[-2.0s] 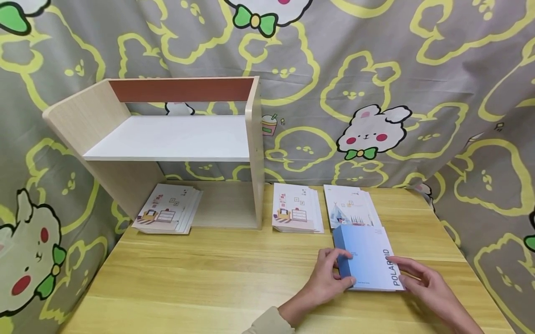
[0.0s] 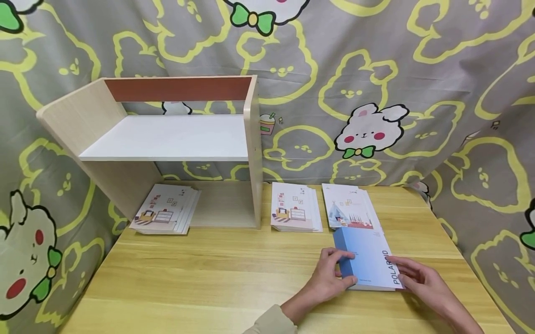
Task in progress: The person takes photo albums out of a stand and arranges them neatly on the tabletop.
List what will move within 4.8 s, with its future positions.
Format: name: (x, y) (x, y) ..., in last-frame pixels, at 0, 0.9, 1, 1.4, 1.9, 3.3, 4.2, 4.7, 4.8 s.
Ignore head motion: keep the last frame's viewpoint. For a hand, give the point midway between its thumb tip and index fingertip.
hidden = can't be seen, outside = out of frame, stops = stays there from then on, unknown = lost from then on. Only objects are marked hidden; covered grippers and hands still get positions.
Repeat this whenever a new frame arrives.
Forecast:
stack of blue Polaroid albums: (367, 259) (371, 262) (373, 263) (384, 267) stops
left hand: (358, 271) (358, 271) (356, 270) (350, 267) (335, 256) (298, 231) (277, 217) (270, 216) (268, 215)
right hand: (394, 269) (395, 267) (395, 264) (401, 251) (393, 240) (366, 217) (352, 216) (342, 216) (339, 216)

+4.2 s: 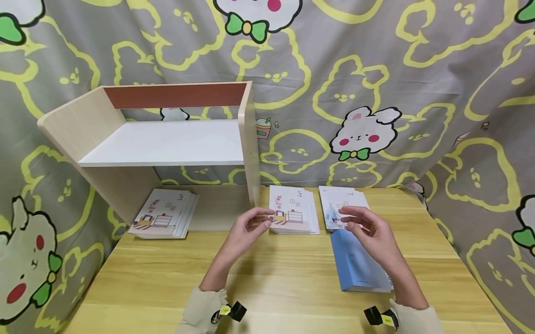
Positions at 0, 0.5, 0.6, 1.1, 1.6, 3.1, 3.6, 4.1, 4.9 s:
left hand: (273, 219) (266, 217) (265, 217) (256, 214) (248, 211) (200, 212) (190, 213) (168, 210) (152, 219)
right hand: (347, 217) (336, 217) (334, 217) (325, 215) (310, 216) (273, 220) (256, 229) (241, 233) (223, 230)

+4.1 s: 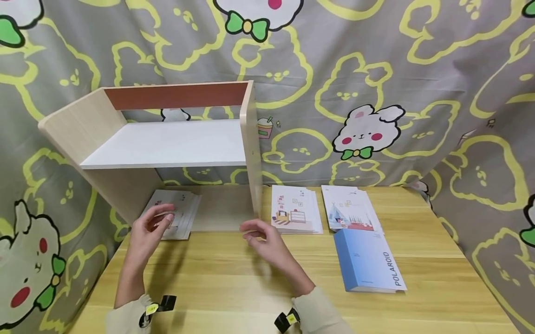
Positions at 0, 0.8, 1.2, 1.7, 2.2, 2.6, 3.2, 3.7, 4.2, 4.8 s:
left hand: (170, 212) (154, 220) (140, 220) (126, 223) (129, 226) (129, 227) (135, 228) (138, 227) stops
right hand: (243, 234) (226, 231) (221, 233) (212, 238) (204, 239) (200, 239) (193, 239) (189, 238) (185, 237) (184, 235)

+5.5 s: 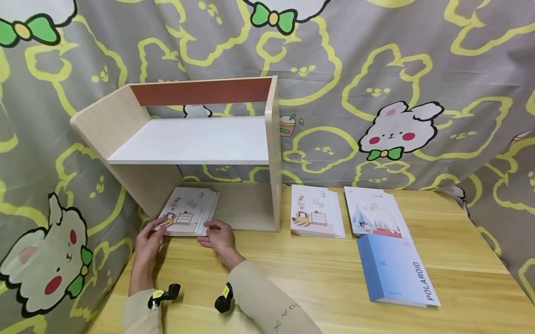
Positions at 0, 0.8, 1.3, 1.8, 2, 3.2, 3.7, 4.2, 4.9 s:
stack of white albums with living room illustration: (187, 211) (186, 214) (185, 215) (187, 216) (190, 216) (204, 213) (208, 212) (211, 212) (213, 216)
left hand: (162, 224) (164, 225) (161, 225) (164, 228) (167, 228) (179, 223) (183, 223) (186, 223) (186, 229)
right hand: (203, 231) (204, 236) (203, 237) (207, 234) (211, 229) (229, 221) (234, 219) (237, 218) (240, 222)

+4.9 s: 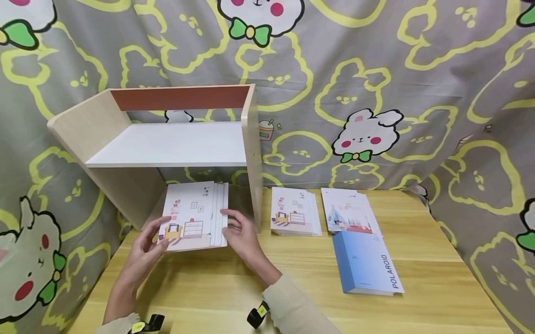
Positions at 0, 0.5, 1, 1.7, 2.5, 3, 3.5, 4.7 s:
stack of white albums with living room illustration: (194, 216) (193, 218) (193, 219) (193, 219) (192, 216) (193, 215) (199, 209) (235, 196)
left hand: (166, 231) (165, 234) (165, 238) (164, 237) (161, 235) (159, 235) (163, 229) (200, 217)
right hand: (221, 222) (221, 224) (222, 227) (224, 226) (227, 224) (229, 224) (236, 219) (274, 209)

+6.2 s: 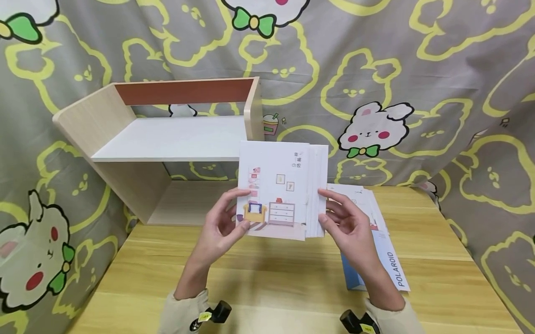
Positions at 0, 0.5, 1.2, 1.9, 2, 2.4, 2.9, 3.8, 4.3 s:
stack of white albums with living room illustration: (282, 190) (293, 189) (296, 191) (300, 198) (300, 199) (299, 203) (302, 204) (297, 210) (300, 217)
left hand: (248, 208) (256, 204) (262, 208) (265, 210) (264, 210) (265, 208) (268, 209) (265, 216) (269, 221)
right hand: (322, 205) (333, 204) (336, 205) (340, 205) (339, 204) (338, 206) (339, 206) (332, 212) (335, 219)

